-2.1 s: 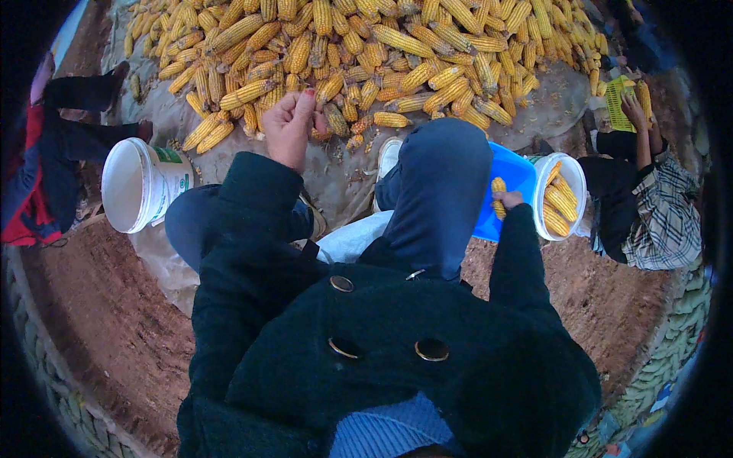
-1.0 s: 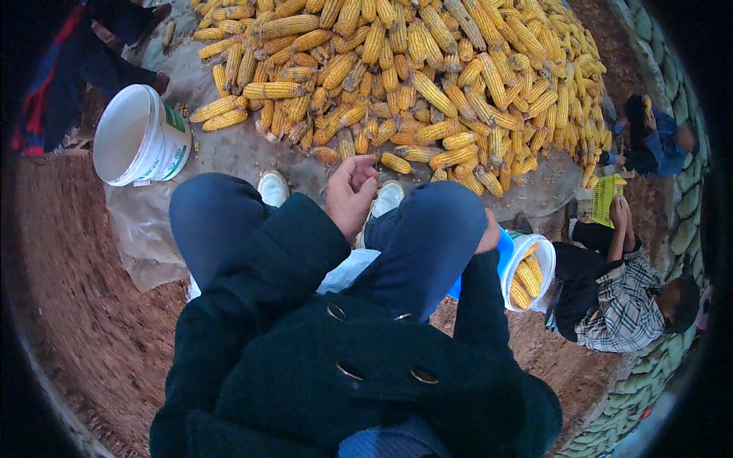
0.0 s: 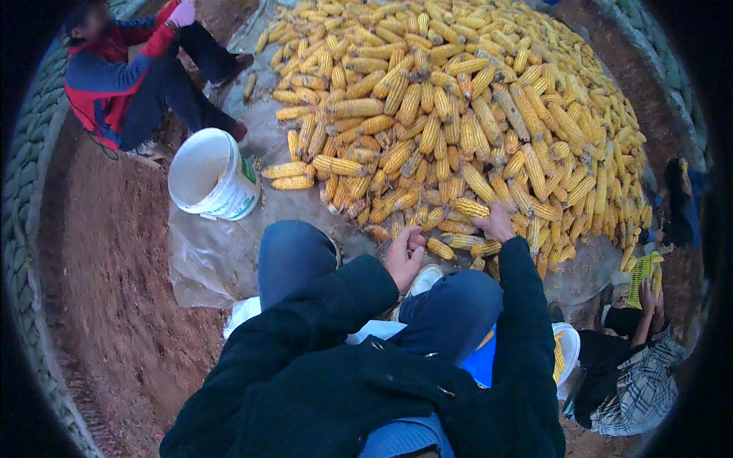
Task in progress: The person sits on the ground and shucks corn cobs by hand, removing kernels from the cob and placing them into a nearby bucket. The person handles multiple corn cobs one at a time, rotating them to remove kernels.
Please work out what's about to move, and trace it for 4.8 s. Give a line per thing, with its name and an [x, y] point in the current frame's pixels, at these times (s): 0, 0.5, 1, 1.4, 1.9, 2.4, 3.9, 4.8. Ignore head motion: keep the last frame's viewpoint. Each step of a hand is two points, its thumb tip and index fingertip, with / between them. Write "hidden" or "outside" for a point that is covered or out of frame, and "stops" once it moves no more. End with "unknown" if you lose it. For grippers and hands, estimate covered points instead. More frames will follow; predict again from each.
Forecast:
plump yellow corn cob: [473, 208] [427, 169] [403, 164] [416, 170] [411, 173] [411, 174] [417, 180] [416, 182]
left hand: [421, 247]/[419, 229] [428, 194]/[421, 146] [398, 167]/[413, 168] [412, 183]/[422, 170] [414, 199]/[412, 176] [414, 188]/[418, 172] [416, 189]/[425, 175] [415, 188]/[423, 175]
right hand: [473, 223]/[484, 211] [430, 167]/[445, 156] [441, 176]/[436, 169] [432, 177]/[436, 164] [434, 178]/[432, 175] [439, 172]/[437, 174] [440, 175]/[435, 179] [441, 178]/[439, 174]

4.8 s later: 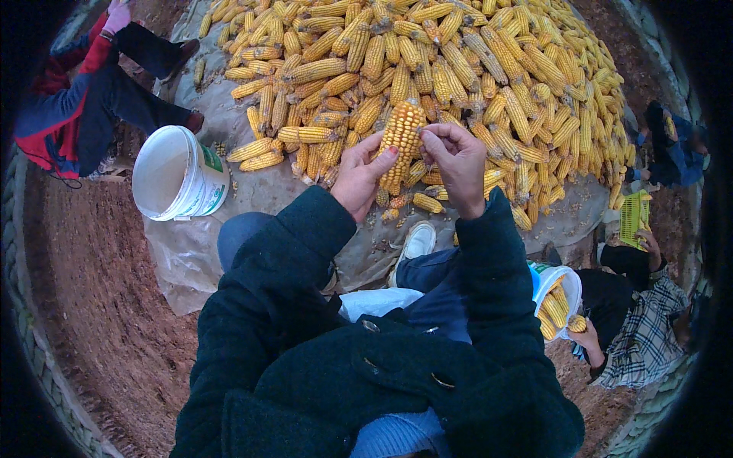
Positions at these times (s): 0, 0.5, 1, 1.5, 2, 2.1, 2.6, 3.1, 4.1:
plump yellow corn cob: [400, 144] [403, 136] [393, 134] [397, 134] [390, 133] [380, 128] [371, 124] [401, 140] [397, 140]
left hand: [397, 149]/[403, 133] [401, 160]/[397, 131] [380, 135]/[392, 119] [399, 151]/[387, 114] [386, 140]/[390, 122] [373, 131]/[387, 122] [358, 122]/[381, 120] [390, 141]/[408, 126] [378, 133]/[407, 131]
right hand: [425, 134]/[422, 130] [426, 135]/[424, 140] [436, 130]/[429, 130] [423, 135]/[419, 132] [428, 137]/[425, 136] [429, 137]/[426, 134] [416, 140]/[410, 138] [422, 132]/[422, 122] [439, 127]/[431, 130]

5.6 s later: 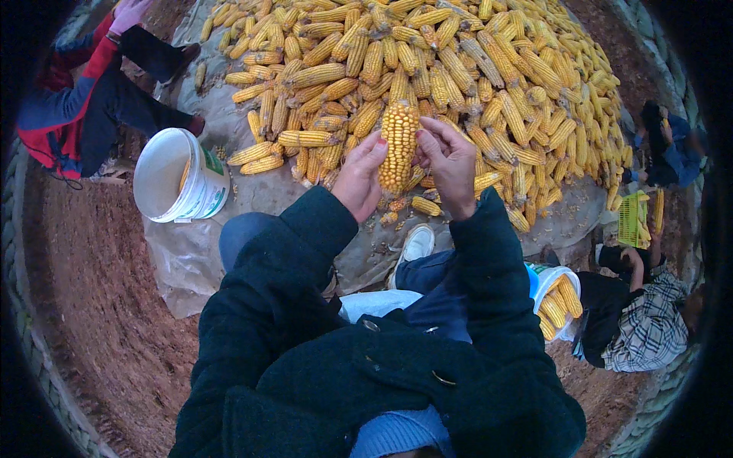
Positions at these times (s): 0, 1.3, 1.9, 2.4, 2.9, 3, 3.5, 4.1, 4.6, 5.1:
plump yellow corn cob: [397, 145] [362, 124] [356, 127] [358, 127] [388, 139] [388, 140] [397, 147] stops
left hand: [385, 139]/[401, 127] [362, 126]/[358, 113] [358, 121]/[348, 113] [376, 133]/[348, 113] [398, 164]/[381, 118] [394, 164]/[382, 121] [395, 171]/[393, 125] [390, 170]/[394, 126] [388, 172]/[396, 130] [388, 174]/[399, 130]
right hand: [420, 132]/[418, 122] [395, 155]/[397, 148] [400, 152]/[399, 153] [406, 149]/[405, 148] [414, 141]/[414, 121] [415, 141]/[414, 122] [427, 136]/[422, 135] [417, 138]/[415, 132] [418, 136]/[418, 140] [422, 137]/[422, 140]

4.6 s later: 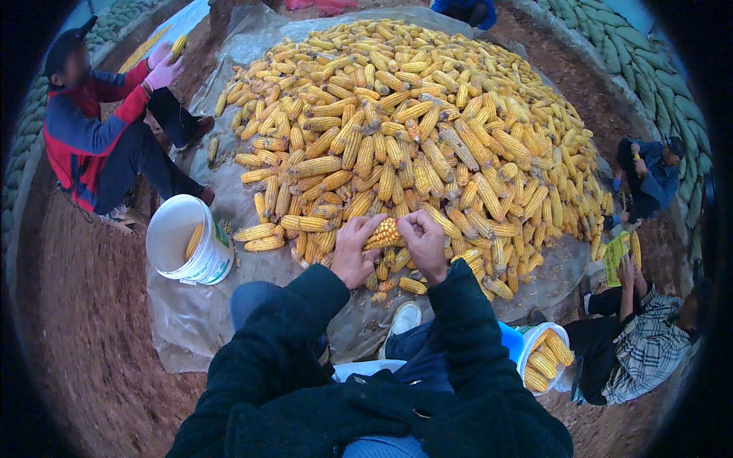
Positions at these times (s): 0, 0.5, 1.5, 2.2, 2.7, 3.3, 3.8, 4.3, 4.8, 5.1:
plump yellow corn cob: [384, 234] [384, 235] [385, 233] [383, 233] [380, 230] [382, 232] [382, 233] [364, 221] [365, 211] [377, 212]
left hand: [375, 253]/[381, 217] [375, 254]/[384, 217] [377, 251]/[384, 215] [377, 253]/[384, 217] [375, 250]/[376, 213] [383, 253]/[379, 215] [384, 253]/[378, 215] [375, 231]/[368, 206] [365, 218]/[364, 200] [363, 216]/[366, 203]
right hand: [399, 222]/[399, 225] [402, 222]/[403, 224] [405, 219]/[404, 222] [403, 222]/[404, 222] [398, 222]/[396, 220] [404, 221]/[400, 222] [404, 219]/[402, 224] [408, 214]/[408, 226] [385, 235]/[384, 216] [397, 231]/[398, 205]

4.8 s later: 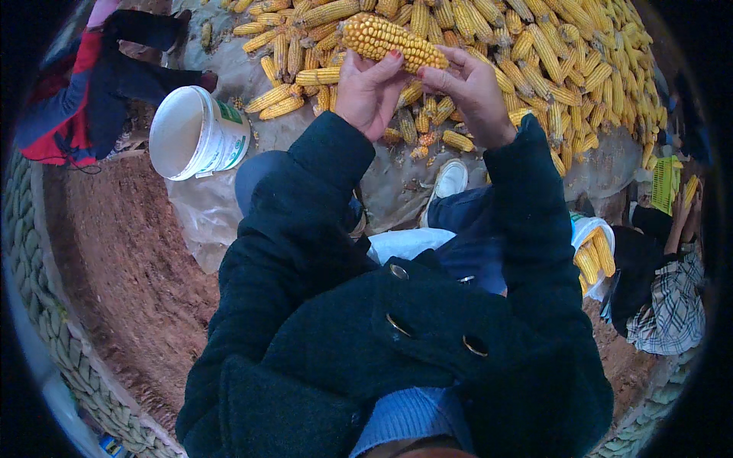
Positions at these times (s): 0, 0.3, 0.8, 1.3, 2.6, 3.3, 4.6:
plump yellow corn cob: [393, 44] [410, 45] [441, 64] [420, 66] [409, 57] [421, 67] [417, 62]
left hand: [394, 50]/[389, 30] [389, 48]/[393, 34] [441, 97]/[431, 58] [435, 96]/[418, 55] [424, 81]/[401, 45] [421, 91]/[408, 53] [432, 89]/[409, 51]
right hand: [424, 73]/[421, 52] [441, 69]/[439, 38] [465, 68]/[455, 29] [455, 58]/[448, 47] [446, 76]/[450, 78] [460, 58]/[455, 47] [452, 58]/[455, 50]

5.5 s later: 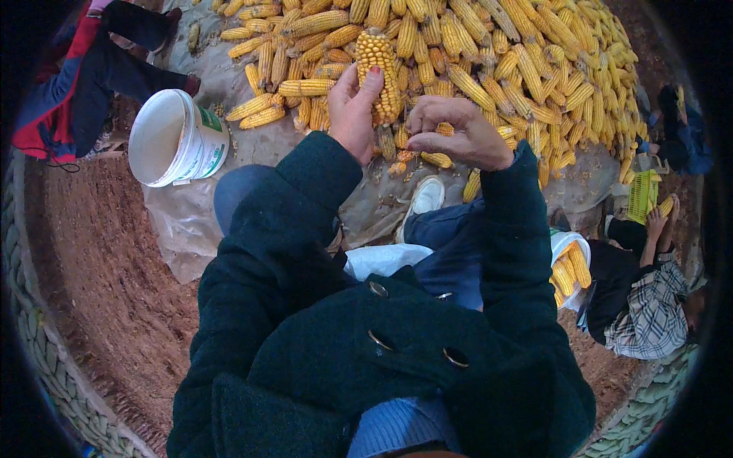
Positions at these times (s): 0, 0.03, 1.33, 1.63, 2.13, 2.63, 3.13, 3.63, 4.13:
plump yellow corn cob: [378, 76] [378, 76] [412, 95] [411, 96] [418, 101] [410, 91] [408, 92] [408, 94] [411, 97]
left hand: [375, 70]/[382, 63] [373, 69]/[381, 63] [421, 123]/[409, 81] [419, 124]/[408, 83] [426, 124]/[423, 88] [422, 119]/[410, 85] [413, 118]/[401, 79] [401, 118]/[395, 79] [406, 122]/[401, 81]
right hand: [417, 135]/[424, 132] [412, 146]/[420, 139] [444, 85]/[439, 83] [446, 84]/[443, 84] [449, 83]/[444, 85] [449, 81]/[448, 78] [441, 85]/[439, 71] [442, 91]/[441, 86] [445, 90]/[447, 86]

